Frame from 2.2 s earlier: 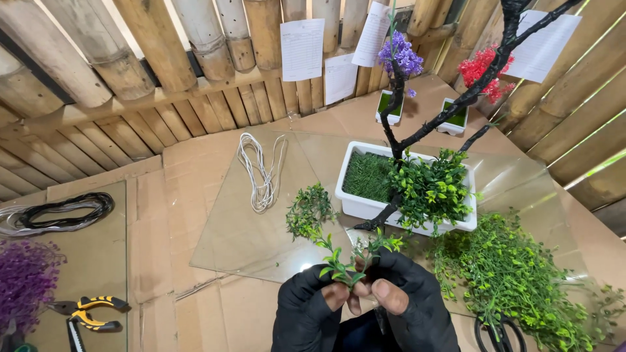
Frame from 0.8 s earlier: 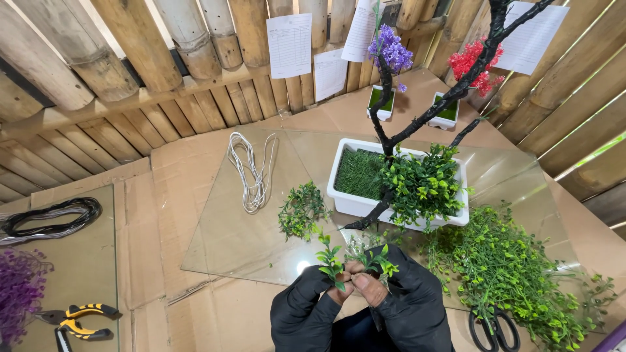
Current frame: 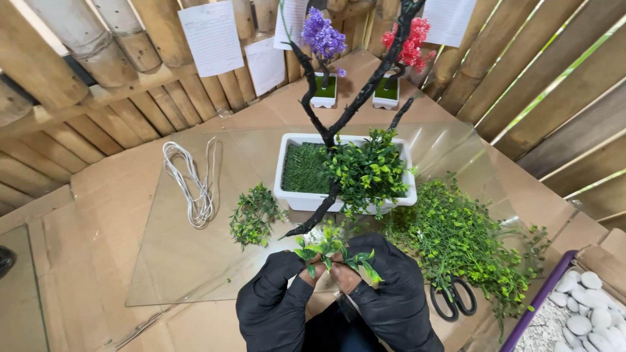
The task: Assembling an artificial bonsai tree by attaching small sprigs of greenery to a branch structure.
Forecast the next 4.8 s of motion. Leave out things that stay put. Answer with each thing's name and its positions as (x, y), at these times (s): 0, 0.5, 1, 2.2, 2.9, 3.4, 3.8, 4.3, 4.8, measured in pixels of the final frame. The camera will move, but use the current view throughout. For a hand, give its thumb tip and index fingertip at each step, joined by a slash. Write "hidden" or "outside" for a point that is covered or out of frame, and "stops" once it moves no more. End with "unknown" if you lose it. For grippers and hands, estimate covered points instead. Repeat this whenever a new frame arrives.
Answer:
broad-leaf green sprig: (337, 256) (436, 234) (425, 208) (388, 164) stops
left hand: (314, 273)/(295, 262) (348, 248)/(348, 235) (366, 202)/(372, 197) (356, 173)/(339, 176) (373, 162)/(348, 176) (371, 160)/(350, 176) (369, 163)/(354, 176) (366, 166)/(355, 177) (363, 168)/(354, 176)
right hand: (337, 264)/(340, 256) (410, 234)/(422, 233) (407, 207)/(428, 196) (381, 168)/(386, 168) (381, 170)/(381, 165) (381, 171)/(396, 182) (379, 173)/(379, 169) stops

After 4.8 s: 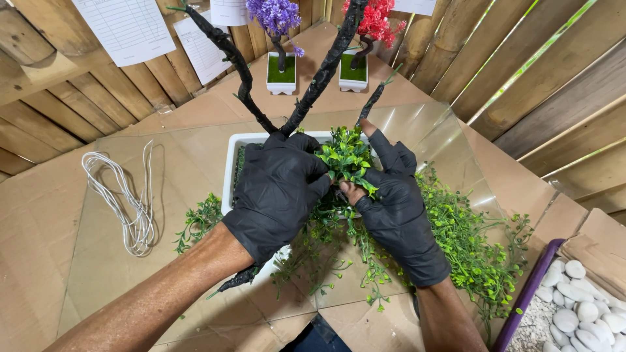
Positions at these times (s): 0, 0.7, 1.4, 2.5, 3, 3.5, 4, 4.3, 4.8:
broad-leaf green sprig: (352, 169) (351, 171) (350, 170) (348, 170) (348, 170) (338, 177) stops
left hand: (324, 179)/(313, 191) (323, 180)/(309, 190) (320, 182)/(309, 190) (314, 179)/(305, 189) (316, 182)/(306, 190) (318, 188)/(316, 192) (196, 276)/(192, 264) (263, 320)/(260, 301) (268, 313)/(264, 294)
right hand: (344, 184)/(344, 179) (346, 181)/(344, 180) (343, 183)/(348, 187) (346, 183)/(339, 176) (350, 185)/(357, 197) (375, 201)/(376, 193) outside outside outside

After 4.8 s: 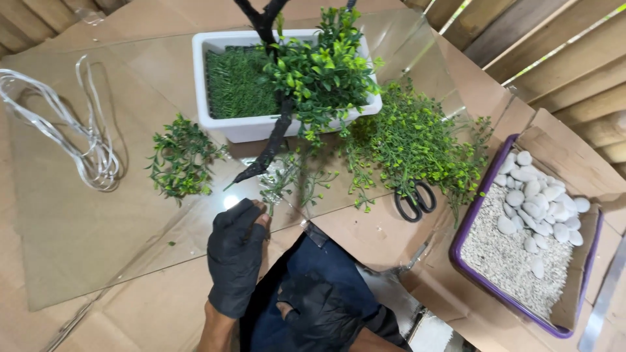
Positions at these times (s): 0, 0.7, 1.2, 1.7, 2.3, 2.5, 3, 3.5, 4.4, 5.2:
yellow-tipped leafy sprig: hidden hidden hidden hidden hidden hidden (472, 156) (473, 154) (376, 164) (357, 174)
tangled bunch of fine green stems: (416, 140) (416, 140) (416, 140) (416, 140) (416, 140) (416, 121) (425, 118) stops
left hand: (263, 222)/(257, 206) (266, 220)/(261, 208) (267, 221)/(261, 209) (278, 221)/(274, 209) (426, 171)/(450, 146) (422, 163)/(434, 141) (425, 147)/(420, 131) (465, 185)/(452, 168) (385, 180)/(387, 179) (366, 192)/(368, 191)
right hand: (279, 306)/(279, 292) (281, 288)/(282, 280) (343, 286)/(345, 261) (459, 223)/(449, 209) (463, 174)/(463, 160) (469, 172)/(472, 159) (478, 166)/(487, 155) (478, 164)/(488, 153) (512, 134)/(515, 121) (460, 135)/(460, 125)

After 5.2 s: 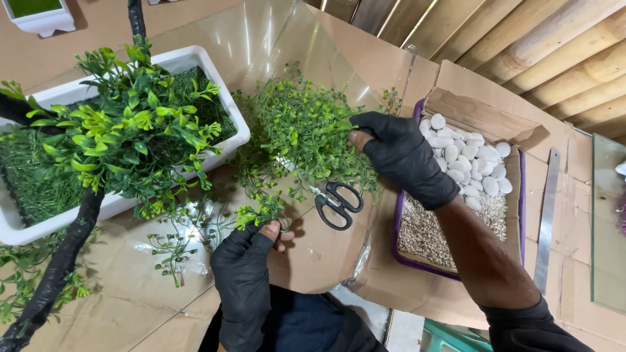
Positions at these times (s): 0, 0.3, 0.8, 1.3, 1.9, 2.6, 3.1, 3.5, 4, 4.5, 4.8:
yellow-tipped leafy sprig: (258, 211) (259, 214) (256, 216) (257, 242) (275, 279) (289, 267) (289, 265) (321, 230) (171, 242) (141, 206) (139, 203)
tangled bunch of fine green stems: (309, 129) (309, 130) (303, 133) (323, 138) stops
left hand: (272, 230)/(278, 225) (274, 230)/(279, 223) (270, 230)/(279, 228) (264, 262)/(264, 245) (263, 293)/(258, 265) (269, 278)/(260, 256) (264, 290)/(256, 261) outside (73, 208)/(83, 193) (104, 159)/(117, 163) (114, 168)/(118, 148)
right hand: (353, 135)/(351, 121) (357, 121)/(351, 128) (336, 125)/(330, 129) (313, 244)/(305, 215) (289, 292)/(291, 283) (303, 285)/(310, 248) (297, 279)/(306, 248) (305, 241)/(316, 210) (202, 208)/(183, 193) (172, 179)/(162, 172) (173, 181)/(160, 171)

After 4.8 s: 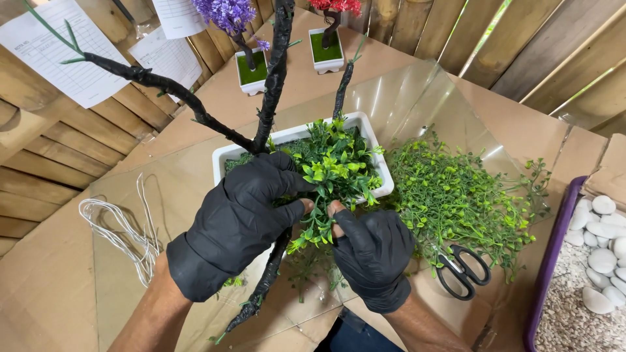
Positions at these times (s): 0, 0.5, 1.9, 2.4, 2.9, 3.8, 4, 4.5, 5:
yellow-tipped leafy sprig: (313, 230) (310, 228) (314, 222) (316, 221) (314, 220) (313, 216) (314, 216) (316, 223) (316, 223)
left hand: (310, 202)/(313, 188) (311, 200)/(314, 190) (307, 187)/(305, 194) (306, 187)/(307, 193) (302, 185)/(307, 192) (303, 181)/(310, 184) (302, 183)/(310, 188) (297, 206)/(306, 187) (233, 277)/(227, 258)
right hand: (335, 217)/(336, 209) (332, 219)/(331, 208) (331, 215)/(332, 207) (335, 211)/(335, 206) (331, 215)/(329, 203) (331, 210)/(330, 199) (329, 210)/(330, 200) (367, 243)/(358, 231) (397, 315)/(396, 305)

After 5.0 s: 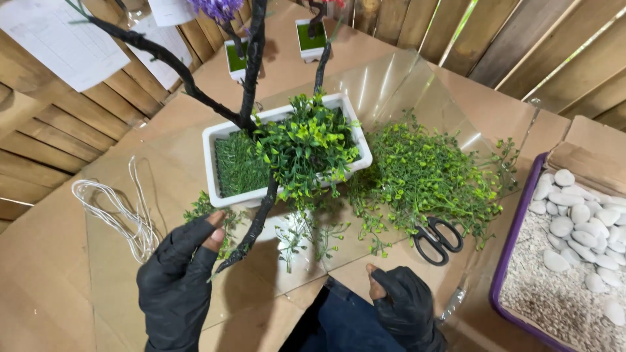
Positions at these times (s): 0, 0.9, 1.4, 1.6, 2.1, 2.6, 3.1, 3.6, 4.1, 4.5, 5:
tangled bunch of fine green stems: (427, 178) (427, 178) (427, 178) (427, 178) (427, 178) (427, 178) (427, 178) (427, 164) (450, 174) (462, 173) (466, 169)
left hand: (220, 235)/(215, 217) (279, 282)/(277, 269) (284, 289)/(278, 272) (284, 285)/(278, 271) (293, 271)/(278, 248) (287, 262)/(278, 253) stops
right hand: (374, 276)/(373, 266) (368, 275)/(358, 269) (369, 278)/(357, 266) (370, 277)/(359, 266) (368, 276)/(359, 266) (366, 276)/(360, 270) (389, 206)/(423, 170) (454, 190)/(462, 179) (500, 187)/(529, 173) (529, 184)/(538, 178) (531, 180)/(539, 173)

